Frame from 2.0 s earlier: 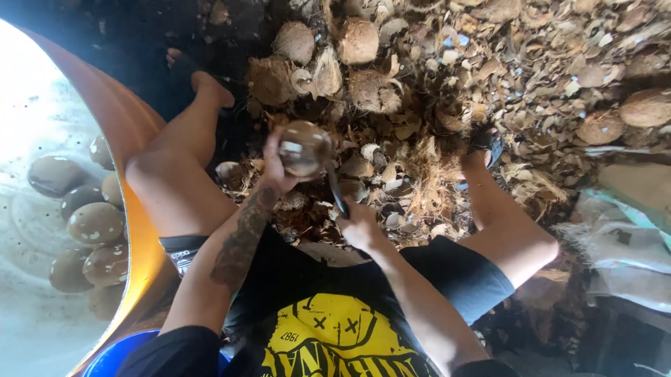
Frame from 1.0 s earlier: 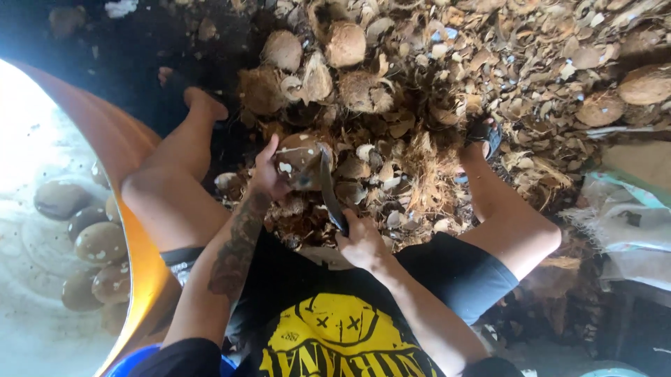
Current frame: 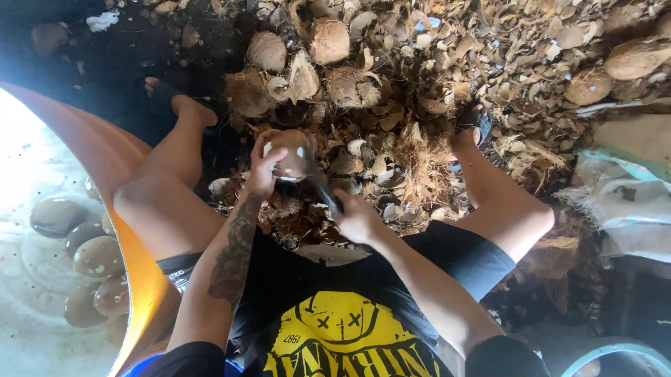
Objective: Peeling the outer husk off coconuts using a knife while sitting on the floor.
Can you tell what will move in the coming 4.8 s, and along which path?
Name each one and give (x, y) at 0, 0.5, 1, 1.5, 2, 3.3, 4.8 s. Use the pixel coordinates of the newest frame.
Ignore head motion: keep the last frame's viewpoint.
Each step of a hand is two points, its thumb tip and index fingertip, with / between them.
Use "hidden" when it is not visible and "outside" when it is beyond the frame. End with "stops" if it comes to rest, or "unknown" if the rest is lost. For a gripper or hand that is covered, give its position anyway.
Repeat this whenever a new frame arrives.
brown coconut with white nicks: (290, 155) (291, 150) (285, 151) (288, 147) (290, 145) (278, 140) (292, 156)
large curved knife: (322, 186) (331, 177) (327, 177) (327, 181) (428, 173) (362, 204) (346, 190)
left hand: (285, 146)/(276, 130) (292, 152)/(280, 121) (302, 163)/(276, 125) (296, 158)/(277, 118) (301, 155)/(275, 120) (260, 124)/(268, 123) (273, 129)/(288, 131)
right hand: (333, 218)/(331, 201) (315, 218)/(324, 213) (333, 210)/(329, 209) (319, 225)/(318, 214) (352, 214)/(364, 217) (343, 216)/(339, 213) (342, 213)/(338, 207)

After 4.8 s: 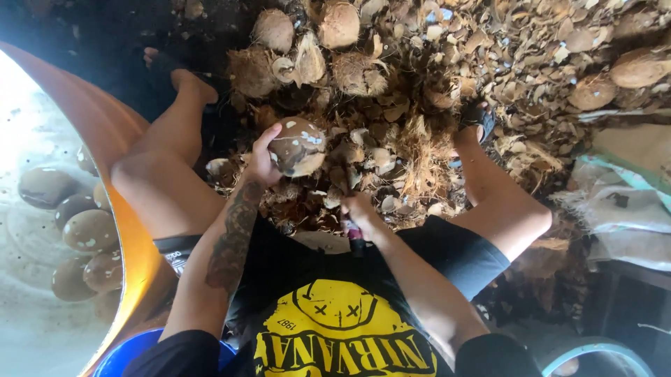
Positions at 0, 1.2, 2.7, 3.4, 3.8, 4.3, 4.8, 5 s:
brown coconut with white nicks: (298, 148) (299, 160) (285, 137) (294, 146) (294, 143) (296, 145) (295, 142) (292, 141)
large curved knife: (348, 186) (390, 207) (341, 198) (330, 177) (340, 167) (330, 174) (384, 158) (428, 240)
left hand: (281, 119)/(295, 123) (287, 128)/(297, 142) (250, 124)/(274, 119) (274, 130)/(284, 132) (269, 122)/(281, 127) (266, 114)/(297, 122) (264, 115)/(292, 118) (267, 116)/(288, 121)
right hand: (343, 209)/(339, 203) (345, 221)/(351, 227) (339, 214)/(341, 210) (330, 213)/(330, 215) (329, 225)/(329, 226) (333, 212)/(330, 212) (340, 223)/(347, 216) (348, 226)/(349, 237)

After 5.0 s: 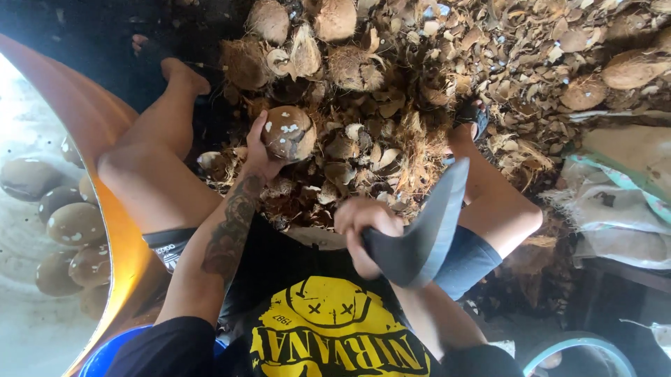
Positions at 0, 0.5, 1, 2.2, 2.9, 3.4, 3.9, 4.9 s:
brown coconut with white nicks: (288, 134) (289, 140) (294, 145) (292, 138) (291, 138) (295, 133) (292, 148) (288, 138)
large curved knife: (428, 236) (367, 161) (345, 186) (346, 193) (326, 172) (374, 171) (361, 181) (499, 274)
left hand: (263, 109)/(285, 114) (260, 111)/(282, 116) (266, 116)/(290, 119) (290, 152)/(269, 119) (265, 113)/(286, 113) (273, 119)/(290, 108) (257, 119)/(280, 118) (261, 114)/(277, 116)
right hand: (347, 222)/(349, 233) (346, 195)/(350, 196) (340, 213)/(337, 217) (339, 219)/(338, 220) (329, 221)/(327, 220) (343, 260)/(353, 256) (354, 215)/(350, 215) (364, 232)/(366, 239)

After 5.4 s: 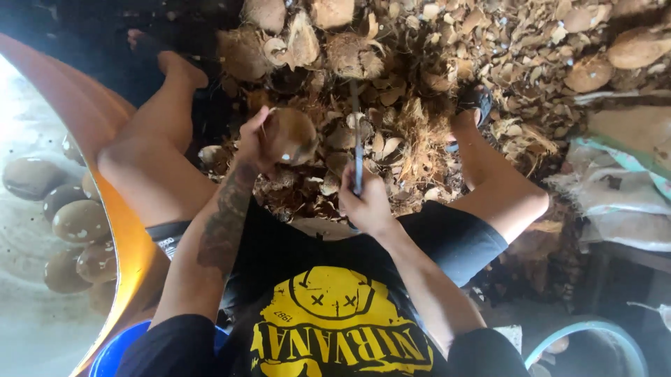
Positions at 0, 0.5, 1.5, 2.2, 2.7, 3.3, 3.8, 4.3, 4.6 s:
brown coconut with white nicks: (288, 136) (289, 132) (288, 136) (294, 134) (280, 113) (286, 133) (289, 142) (283, 139) (291, 146)
large curved knife: (358, 147) (339, 177) (340, 173) (325, 165) (370, 134) (312, 160) (305, 161) (317, 157) (337, 144)
left hand: (259, 108)/(276, 109) (268, 109)/(279, 111) (249, 118)/(277, 101) (277, 117)/(283, 113) (246, 95)/(272, 93) (270, 117)/(285, 113) (273, 130)/(281, 133) (263, 130)/(277, 117) (267, 131)/(295, 116)
right hand: (343, 192)/(343, 193) (332, 187)/(332, 185) (334, 201)/(331, 204) (325, 205)/(322, 202) (333, 185)/(339, 184) (327, 190)/(324, 179) (323, 190)/(320, 180) (323, 182)/(325, 176) (328, 169)/(326, 170)

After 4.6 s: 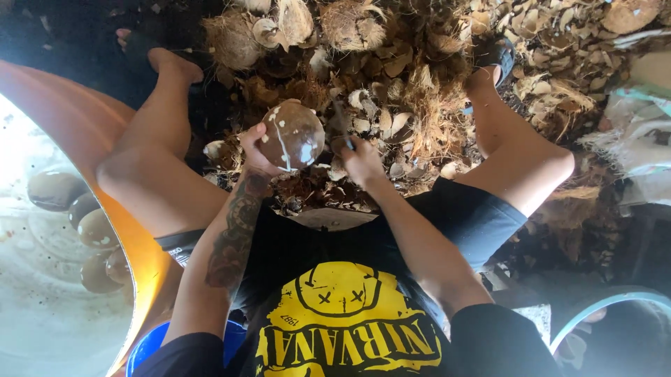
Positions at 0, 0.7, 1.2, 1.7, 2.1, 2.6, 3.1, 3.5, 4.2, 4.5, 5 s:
brown coconut with white nicks: (291, 135) (292, 120) (303, 141) (303, 134) (309, 144) (300, 132) (295, 148) (294, 136) stops
large curved knife: (343, 126) (349, 127) (313, 141) (316, 128) (343, 129) (322, 130) (354, 114) (315, 133) (319, 134) (315, 131) (325, 126)
left hand: (263, 122)/(293, 102) (270, 121)/(284, 101) (312, 146)/(310, 113) (315, 143)/(307, 111) (319, 163)/(315, 113) (307, 137)/(303, 102) (255, 145)/(300, 99) (290, 136)/(299, 109) (290, 145)/(296, 102) (295, 146)/(300, 104) (298, 143)/(303, 102)
right hand: (335, 155)/(334, 155) (336, 148)/(343, 148) (316, 163)/(319, 124) (314, 148)/(321, 113) (341, 127)/(341, 116) (321, 152)/(331, 115) (357, 125)/(356, 132) (320, 153)/(323, 120) (319, 161)/(327, 116) (317, 156)/(321, 115) (325, 152)/(332, 112)

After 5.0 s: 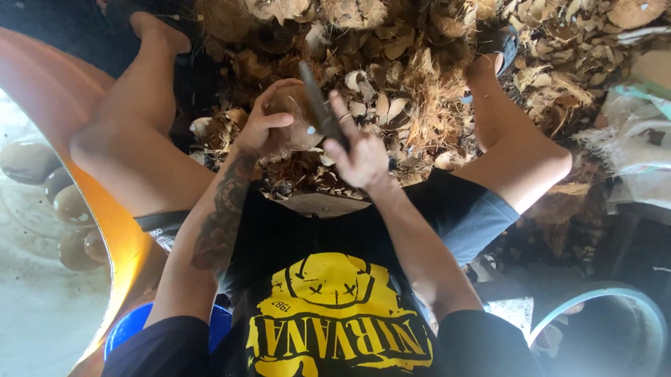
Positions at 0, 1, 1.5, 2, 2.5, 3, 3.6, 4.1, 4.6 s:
brown coconut with white nicks: (294, 116) (304, 124) (302, 127) (300, 129) (305, 123) (313, 130) (299, 108) (292, 97) (294, 99)
large curved knife: (324, 109) (325, 109) (316, 124) (312, 127) (315, 110) (387, 100) (327, 133) (333, 138) (326, 148)
left hand: (295, 126)/(301, 82) (311, 127)/(305, 97) (313, 138)/(311, 100) (310, 132)/(310, 100) (317, 119)/(308, 87) (323, 158)/(323, 106) (289, 87)/(295, 81) (280, 81)/(288, 67) (272, 86)/(292, 75)
right hand: (323, 137)/(332, 95) (325, 129)/(332, 99) (320, 146)/(324, 108) (316, 153)/(321, 108) (313, 132)/(328, 91) (378, 94)/(394, 94) (328, 173)/(330, 144) (337, 179)/(339, 138) (331, 184)/(331, 152)

